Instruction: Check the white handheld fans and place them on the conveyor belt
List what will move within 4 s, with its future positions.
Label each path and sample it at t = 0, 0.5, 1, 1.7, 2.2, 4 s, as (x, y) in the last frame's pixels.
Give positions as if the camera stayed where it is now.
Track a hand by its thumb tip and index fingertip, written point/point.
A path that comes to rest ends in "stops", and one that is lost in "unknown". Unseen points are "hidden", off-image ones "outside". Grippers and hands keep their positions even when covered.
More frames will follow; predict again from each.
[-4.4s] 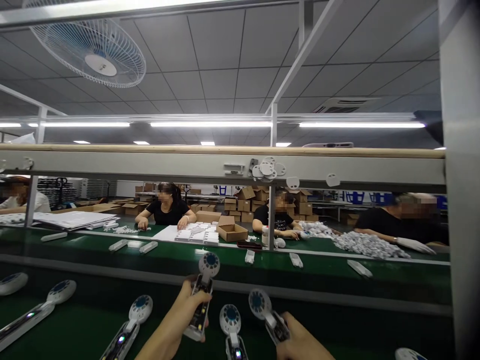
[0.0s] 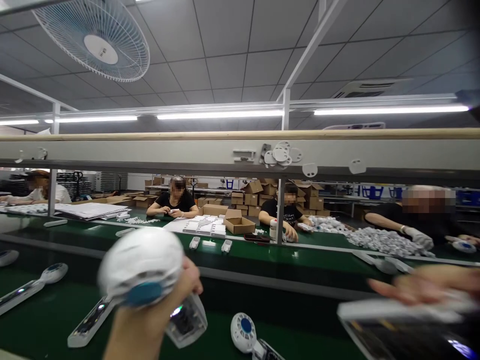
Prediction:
white handheld fan: (156, 287) (191, 311) (163, 320) stops
white handheld fan: hidden (288, 310) (287, 332) (263, 338) hidden hidden
white handheld fan: (253, 340) (253, 340) (220, 340) (191, 356) (294, 313) hidden
left hand: (186, 272)/(176, 269) (200, 295)/(197, 291) outside/(246, 347) (177, 348)/(186, 316) (268, 324)/(256, 279) (302, 357)/(265, 281)

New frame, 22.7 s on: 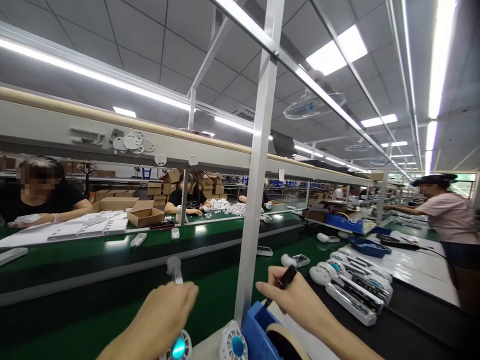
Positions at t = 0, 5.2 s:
left hand: (197, 290)/(195, 309) outside

